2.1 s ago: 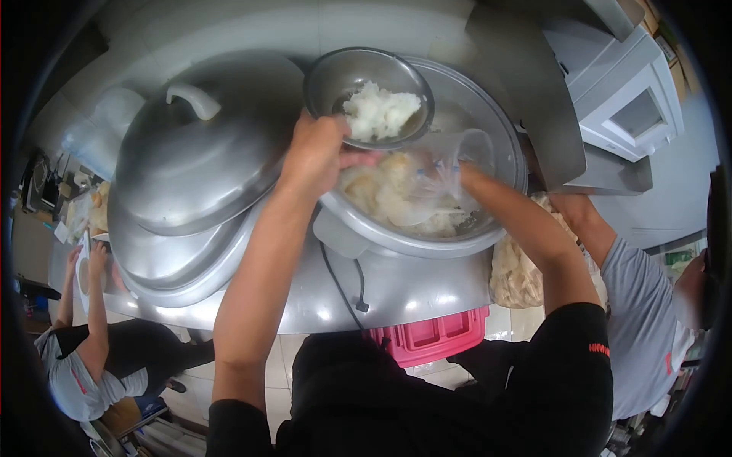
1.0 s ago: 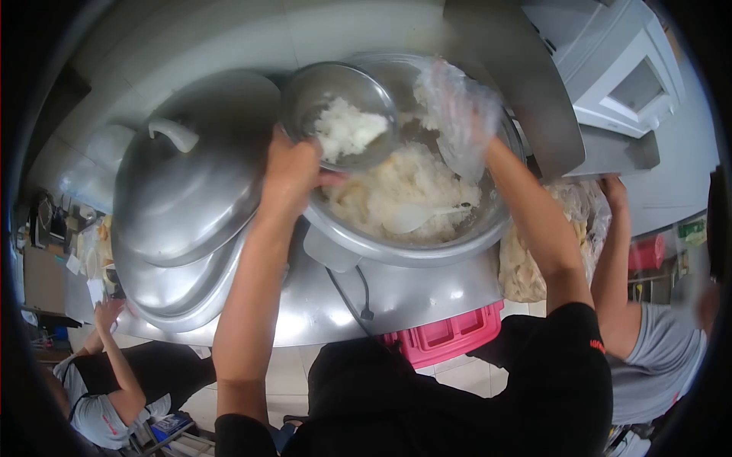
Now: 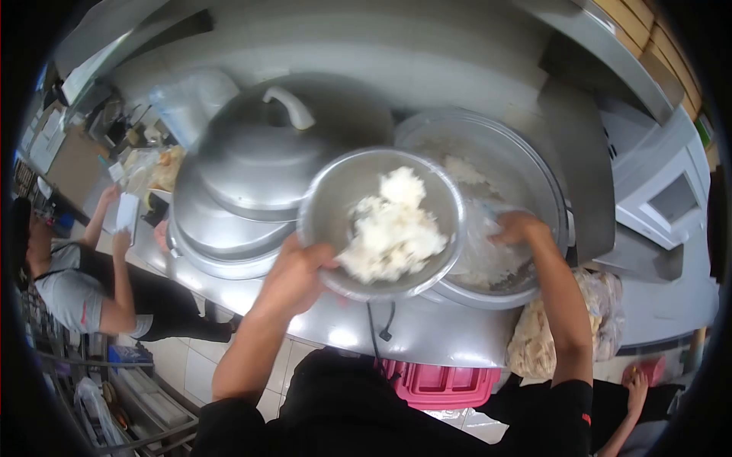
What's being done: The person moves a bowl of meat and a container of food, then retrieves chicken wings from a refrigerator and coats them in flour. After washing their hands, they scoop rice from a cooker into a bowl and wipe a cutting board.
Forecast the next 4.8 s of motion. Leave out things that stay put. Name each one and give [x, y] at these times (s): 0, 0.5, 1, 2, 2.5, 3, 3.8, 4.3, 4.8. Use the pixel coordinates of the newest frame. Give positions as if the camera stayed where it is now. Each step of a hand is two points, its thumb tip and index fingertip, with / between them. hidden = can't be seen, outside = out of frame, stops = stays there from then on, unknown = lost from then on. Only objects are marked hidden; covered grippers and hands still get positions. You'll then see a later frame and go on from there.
steel rice bowl: [381, 224] [134, 233] [115, 250] [185, 312] [212, 317] [205, 317] [281, 316] [284, 315] [262, 310]
clear plastic bag: [486, 240] [485, 222] hidden hidden hidden hidden hidden hidden hidden
smaller steel cooker lid: [286, 146] [286, 146] [337, 132] [463, 195] [476, 262] stops
large steel cooker lid: [223, 228] [223, 228] [223, 228] [223, 228] [230, 182] [295, 114] [442, 160] [450, 169] [461, 168]
white rice paddle: hidden hidden hidden [172, 245] [172, 245] [172, 245] [172, 245] [172, 245] [184, 223]
left hand: [328, 253]/[338, 231] [137, 283]/[148, 268] [120, 287]/[127, 281] [192, 336]/[201, 336] [220, 339]/[225, 335] [218, 338]/[225, 332] [277, 320]/[284, 308] [271, 313]/[280, 312] [194, 235]/[191, 224]
right hand: [494, 225]/[499, 206] [317, 110]/[336, 101] [348, 74]/[370, 60] [488, 147]/[509, 135] [221, 138]/[237, 128] [311, 41]/[331, 36] [443, 104]/[461, 96] [453, 121]/[474, 99] [334, 283]/[339, 274]

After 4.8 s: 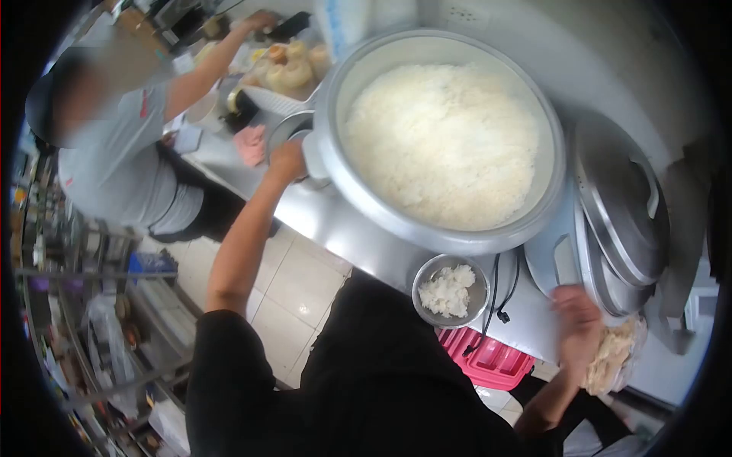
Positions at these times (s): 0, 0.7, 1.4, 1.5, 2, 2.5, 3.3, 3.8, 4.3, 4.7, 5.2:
steel rice bowl: [450, 291] [449, 297] [480, 294] [480, 293] [479, 294] [507, 315] [506, 225] [517, 228] [501, 325] [490, 309] [488, 312]
white rice paddle: [297, 139] [339, 38] [485, 81] [493, 88] [512, 154] [449, 203] [492, 115] [523, 220] [438, 63] [371, 61] [418, 164]
left hand: [310, 157]/[307, 143] [323, 47]/[317, 60] [485, 83]/[471, 78] [493, 92]/[479, 85] [504, 144]/[497, 135] [441, 191]/[436, 187] [531, 186]/[542, 174] [506, 188]/[497, 174] [430, 63]/[419, 58] [422, 83]/[414, 79] [410, 161]/[397, 153]
right hand: [562, 290]/[564, 281] [452, 322]/[452, 314] [489, 330]/[493, 309] [490, 330]/[493, 310] [487, 334]/[491, 311] [506, 361]/[511, 337] [530, 281]/[519, 255] [535, 279]/[529, 258] [502, 367]/[507, 347] [492, 353]/[497, 330] [491, 357]/[497, 336]

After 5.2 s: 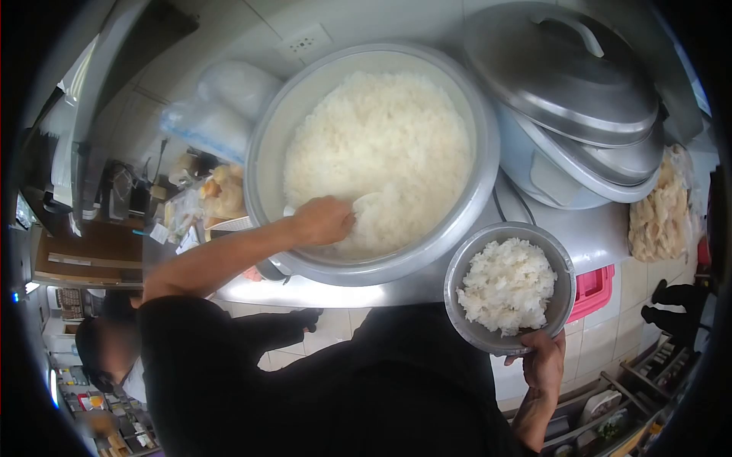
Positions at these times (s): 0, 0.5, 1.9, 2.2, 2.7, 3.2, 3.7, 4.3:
steel rice bowl: [509, 288] [508, 265] [504, 291] [492, 285] [506, 298] [484, 246] [446, 218] [502, 296]
white rice paddle: [359, 207] [344, 226] [335, 100] [368, 147] [389, 223] [347, 180] [416, 197] [360, 84]
left hand: [349, 210]/[337, 210] [316, 228]/[317, 227] [331, 109]/[321, 113] [366, 143]/[353, 143] [376, 229]/[362, 230] [327, 198]/[326, 204] [381, 221]/[373, 209] [355, 91]/[343, 83]
right hand: [530, 333]/[529, 305] [542, 325]/[537, 290] [524, 336]/[523, 303] [510, 328]/[511, 298] [524, 345]/[525, 311] [521, 304]/[514, 262] [484, 265]/[472, 225] [520, 340]/[526, 306]

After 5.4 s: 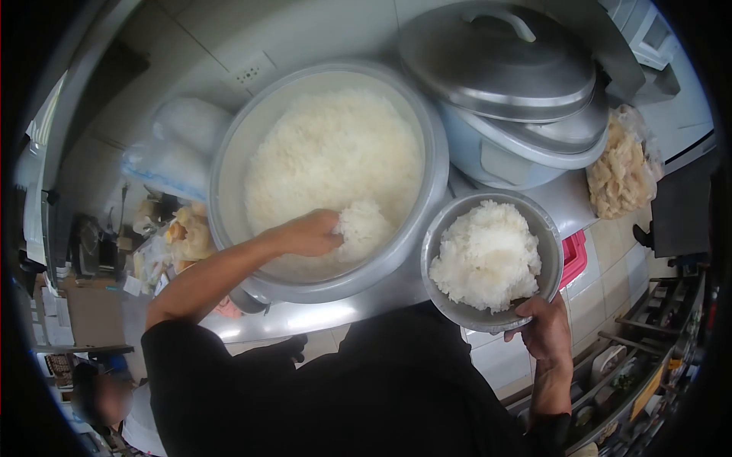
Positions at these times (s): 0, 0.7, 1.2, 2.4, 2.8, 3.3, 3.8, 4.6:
steel rice bowl: [492, 260] [394, 194] [411, 196] [482, 263] [441, 237] [377, 215] [451, 245] [471, 275]
white rice paddle: [350, 228] [373, 164] [369, 193] [339, 245] [299, 190] [349, 186] [296, 185] [326, 241]
left hand: [337, 235]/[336, 235] [336, 211]/[336, 174] [315, 220]/[328, 181] [323, 252]/[321, 249] [287, 207]/[287, 208] [309, 234]/[315, 188] [277, 196]/[282, 176] [313, 252]/[307, 252]
right hand: [523, 303]/[516, 273] [433, 227]/[421, 196] [455, 233]/[440, 202] [516, 309]/[508, 275] [486, 282]/[477, 243] [417, 255]/[409, 216] [485, 302]/[481, 263] [499, 327]/[492, 296]

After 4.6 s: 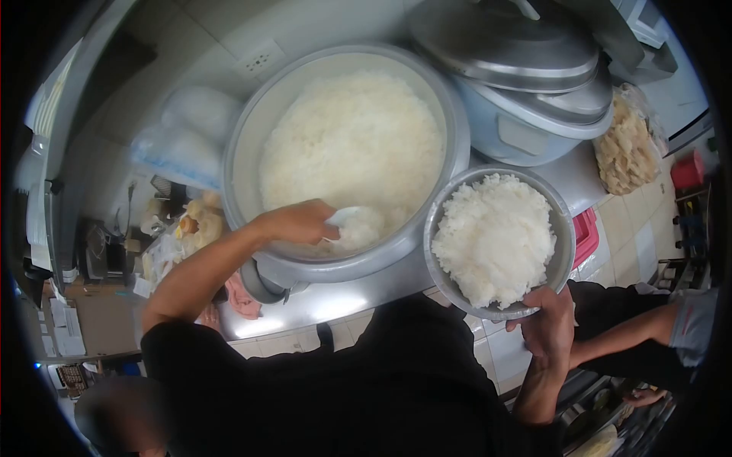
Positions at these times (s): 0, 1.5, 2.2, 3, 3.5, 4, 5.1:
steel rice bowl: [499, 241] [616, 360] [587, 454] outside outside outside outside
white rice paddle: [345, 219] [405, 294] hidden hidden hidden hidden hidden
left hand: [333, 231]/[326, 233] [447, 255]/[439, 246] [580, 435]/[584, 425] outside outside outside outside
right hand: [531, 291]/[519, 262] [590, 377]/[598, 343] outside outside outside outside outside

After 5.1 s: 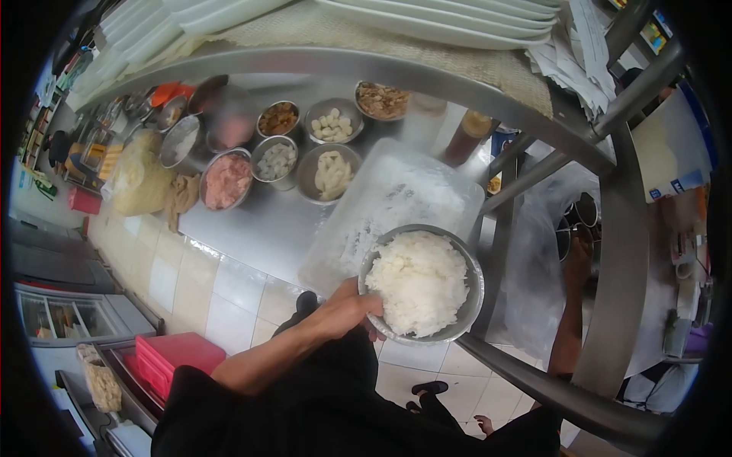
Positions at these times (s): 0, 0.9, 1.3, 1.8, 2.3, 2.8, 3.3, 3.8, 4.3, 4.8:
steel rice bowl: [421, 283] [283, 293] [157, 294] [123, 268] [101, 216] [112, 154] [133, 129] stops
dark blue cloth: [136, 161] [136, 161] [136, 161] [136, 161] [136, 161] [136, 161] [136, 161] [136, 161] [125, 152] [109, 160]
left hand: [381, 303]/[391, 300] [251, 303]/[271, 293] [154, 309]/[168, 302] [122, 288]/[131, 281] [97, 236]/[104, 229] [109, 166]/[115, 163] [130, 139]/[135, 136] [118, 156]/[116, 149] [117, 163]/[115, 154] [106, 169]/[105, 165]
right hand: [567, 244]/[569, 233] [366, 376]/[359, 385] [137, 287]/[135, 284] [97, 239]/[105, 215] [165, 191]/[174, 177] [177, 194]/[186, 182] [198, 188]/[211, 191] [106, 168]/[106, 161] [120, 155]/[121, 150] [108, 162]/[109, 153]

